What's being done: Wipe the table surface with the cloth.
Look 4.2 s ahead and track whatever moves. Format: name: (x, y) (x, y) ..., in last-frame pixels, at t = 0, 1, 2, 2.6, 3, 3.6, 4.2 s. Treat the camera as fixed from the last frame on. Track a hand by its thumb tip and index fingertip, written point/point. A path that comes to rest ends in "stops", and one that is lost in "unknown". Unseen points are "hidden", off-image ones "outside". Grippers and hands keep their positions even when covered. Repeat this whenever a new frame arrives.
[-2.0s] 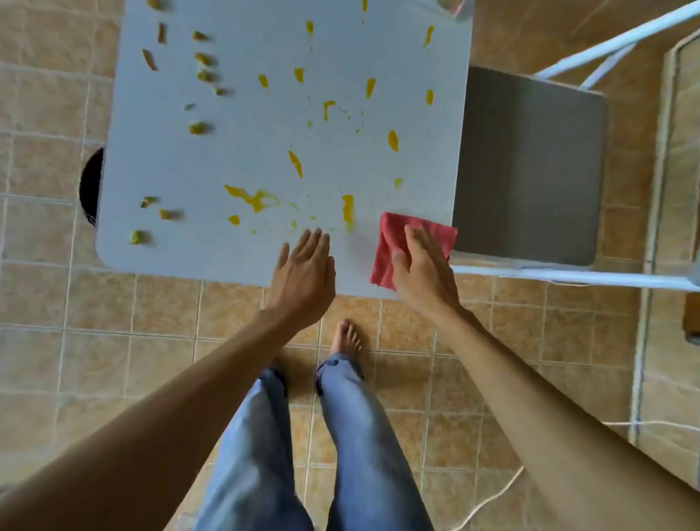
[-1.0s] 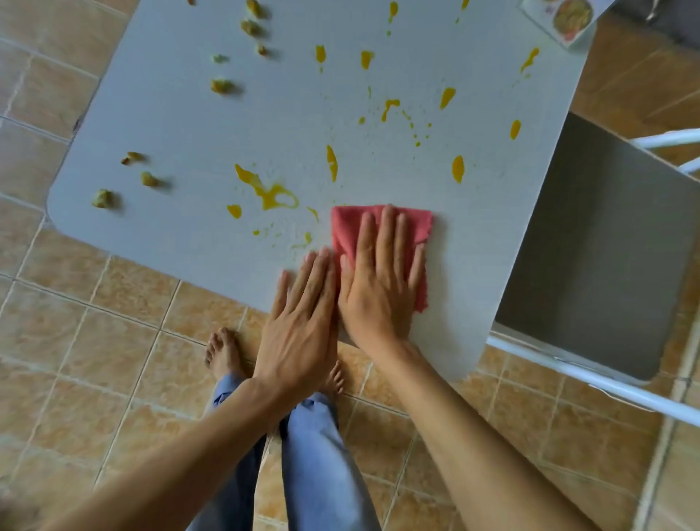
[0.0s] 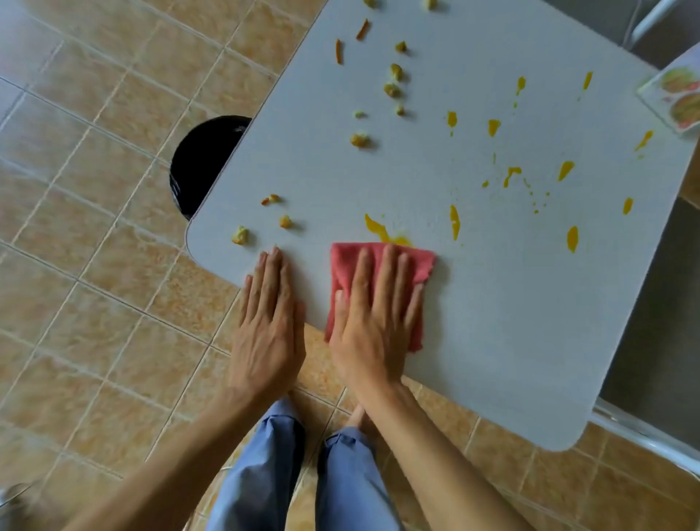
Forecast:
pink cleaning cloth: (378, 292) (413, 229) (559, 264) (614, 213) (645, 166) (564, 187) (529, 181)
left hand: (292, 301)/(276, 263) (297, 308)/(286, 261) (464, 218)/(456, 178) (467, 211)/(454, 172) (467, 212)/(453, 173) (467, 208)/(453, 169) (423, 190)/(406, 155)
right hand: (344, 288)/(371, 253) (390, 217)/(420, 196) (534, 263)/(562, 234) (587, 206)/(604, 174) (631, 157)/(656, 134) (544, 194)/(552, 159) (503, 171)/(528, 148)

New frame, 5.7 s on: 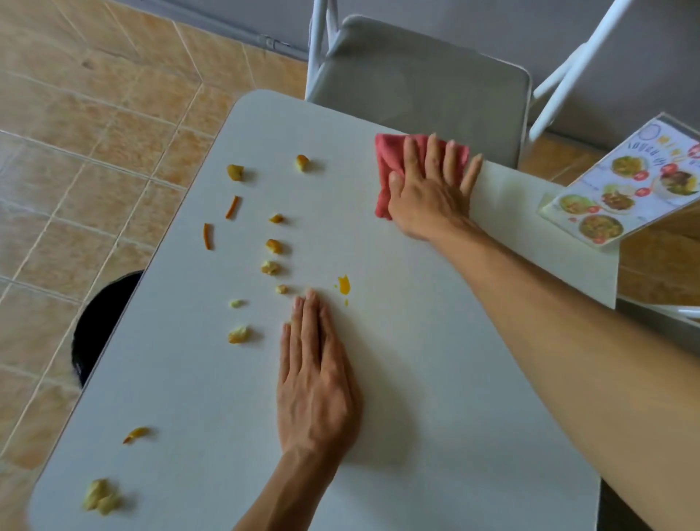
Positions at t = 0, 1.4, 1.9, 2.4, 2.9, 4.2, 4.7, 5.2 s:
pink cleaning cloth: (421, 177) (379, 323) (335, 372) (264, 444) (277, 424) outside outside (236, 485)
left hand: (327, 354)/(313, 306) (271, 442)/(248, 396) (247, 496)/(219, 445) (222, 525)/(190, 479) outside/(200, 478) outside/(320, 492) outside/(275, 517) outside
right hand: (403, 175)/(419, 142) (364, 343)/(360, 296) (300, 392)/(305, 340) (257, 478)/(226, 432) (266, 432)/(252, 388) outside outside/(455, 527) (215, 507)/(203, 455)

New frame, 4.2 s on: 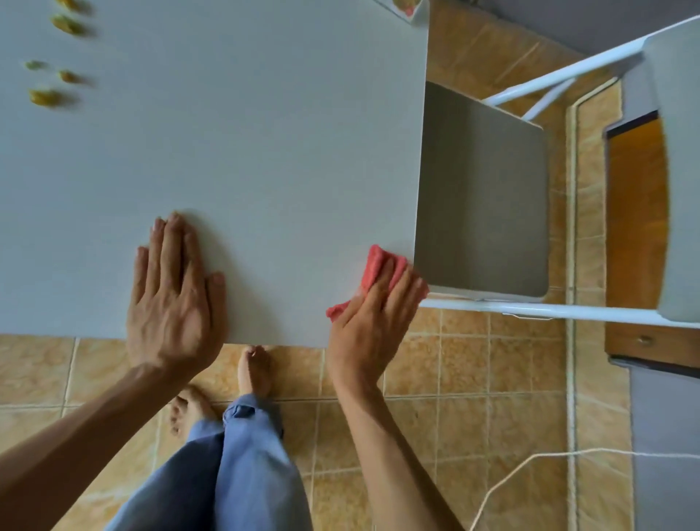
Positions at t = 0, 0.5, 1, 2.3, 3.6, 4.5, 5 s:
pink cleaning cloth: (378, 285) (309, 269) (81, 231) (41, 194) outside (167, 32) outside
orange and yellow food scraps: (57, 60) (57, 60) (57, 60) (57, 60) (24, 29) (70, 44) (70, 44)
left hand: (213, 272)/(178, 229) (168, 294)/(131, 248) outside outside outside outside outside
right hand: (365, 293)/(393, 260) (285, 281)/(305, 236) (64, 257)/(31, 207) (7, 204)/(27, 155) outside (130, 24)/outside outside

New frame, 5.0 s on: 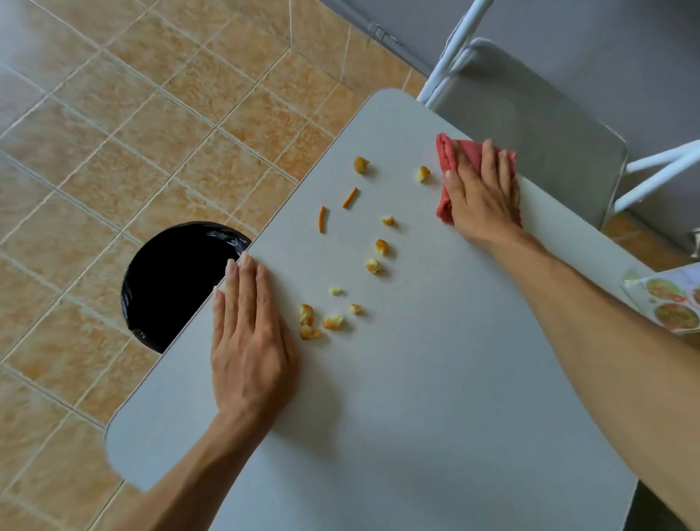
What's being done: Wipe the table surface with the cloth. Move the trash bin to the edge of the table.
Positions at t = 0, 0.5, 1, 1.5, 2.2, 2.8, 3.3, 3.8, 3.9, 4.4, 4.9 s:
pink cleaning cloth: (477, 180) (380, 240) (373, 145) (337, 236) (459, 274) (402, 332) (339, 377) (287, 416) (318, 423) (361, 390) (361, 390)
orange and yellow food scraps: (355, 257) (335, 273) (329, 282) (326, 306) (320, 307) (320, 307) (297, 301) (293, 307) stops
left hand: (270, 314)/(249, 268) (269, 315)/(251, 268) (269, 316)/(249, 271) (269, 315)/(252, 270) (265, 312)/(249, 267) (251, 322)/(242, 273) (218, 382)/(209, 332) (218, 396)/(209, 335) (217, 383)/(208, 333) (177, 373)/(181, 317) (57, 297)/(71, 256)
right hand: (450, 173)/(458, 146) (361, 249)/(351, 216) (357, 155)/(337, 128) (341, 251)/(312, 234) (454, 285)/(453, 247) (386, 342)/(404, 301) (319, 383)/(355, 353) (268, 426)/(294, 384) (300, 429)/(329, 390) (284, 408)/(317, 364) (105, 277)/(136, 235)

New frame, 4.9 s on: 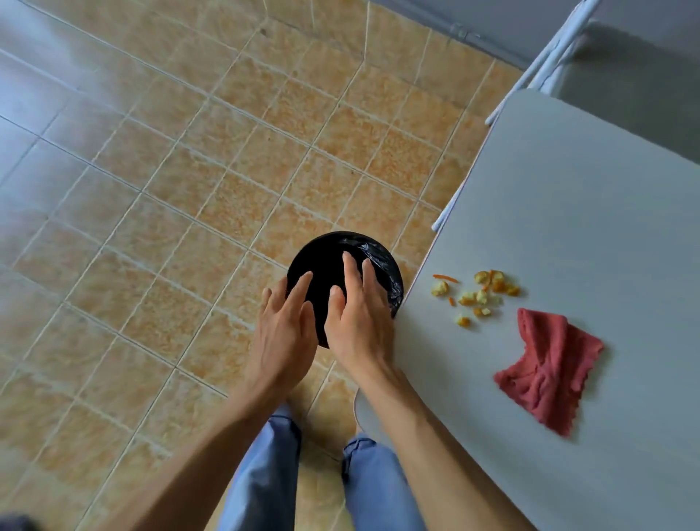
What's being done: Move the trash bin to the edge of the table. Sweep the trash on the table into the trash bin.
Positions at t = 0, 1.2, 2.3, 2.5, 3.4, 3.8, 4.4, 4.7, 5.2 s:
pink cleaning cloth: (550, 367) (550, 367) (550, 367) (551, 359) (453, 293) (464, 292) (399, 284) (485, 308) (487, 323)
round trash bin with black liner: (345, 289) (306, 268) (351, 246) (360, 258) (379, 282) (384, 287) (378, 290) (366, 280) (289, 257)
orange and yellow food scraps: (476, 294) (476, 294) (476, 294) (476, 294) (409, 285) (289, 258) stops
left hand: (305, 302)/(304, 270) (251, 278)/(266, 236) (291, 281)/(294, 211) (309, 291)/(312, 225) (322, 321)/(324, 251) (327, 324)/(331, 256) (326, 331)/(327, 262) (307, 320)/(307, 252) (224, 300)/(218, 232)
right hand: (336, 284)/(347, 248) (348, 310)/(364, 272) (536, 301)/(527, 271) (531, 356)/(540, 328) (446, 286)/(461, 254) (460, 299)/(463, 255) (401, 294)/(408, 253) (469, 307)/(476, 281) (350, 247)/(360, 208)

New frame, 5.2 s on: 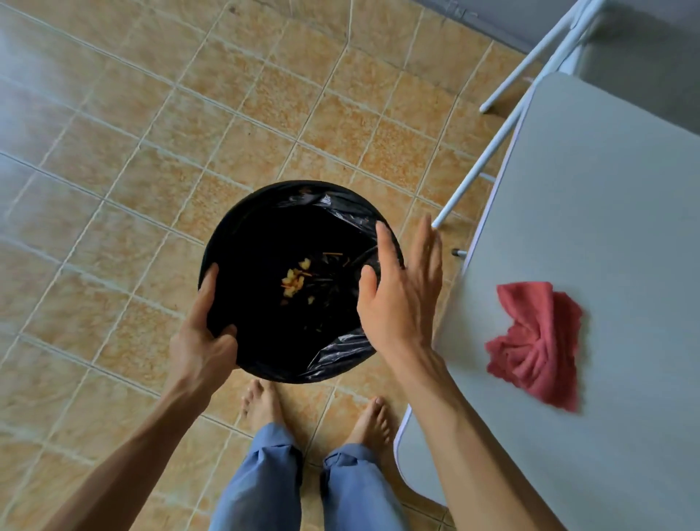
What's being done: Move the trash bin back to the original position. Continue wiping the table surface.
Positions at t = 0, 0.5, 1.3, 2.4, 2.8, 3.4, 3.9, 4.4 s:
pink cleaning cloth: (537, 343) (537, 343) (537, 343) (560, 233) (550, 225) (500, 232) (454, 325) (489, 358)
round trash bin with black liner: (302, 281) (273, 270) (287, 266) stops
left hand: (226, 337)/(215, 258) (212, 308)/(203, 249) (243, 283)/(240, 245) (492, 340)/(480, 296) (501, 339)/(487, 295) (477, 356)/(463, 310) (466, 425)/(453, 373) (473, 418)/(451, 373)
right hand: (374, 266)/(384, 220) (343, 290)/(339, 240) (331, 252)/(345, 222) (568, 232)/(583, 190) (549, 224)/(536, 193) (488, 251)/(472, 210) (458, 349)/(443, 304) (496, 384)/(472, 347)

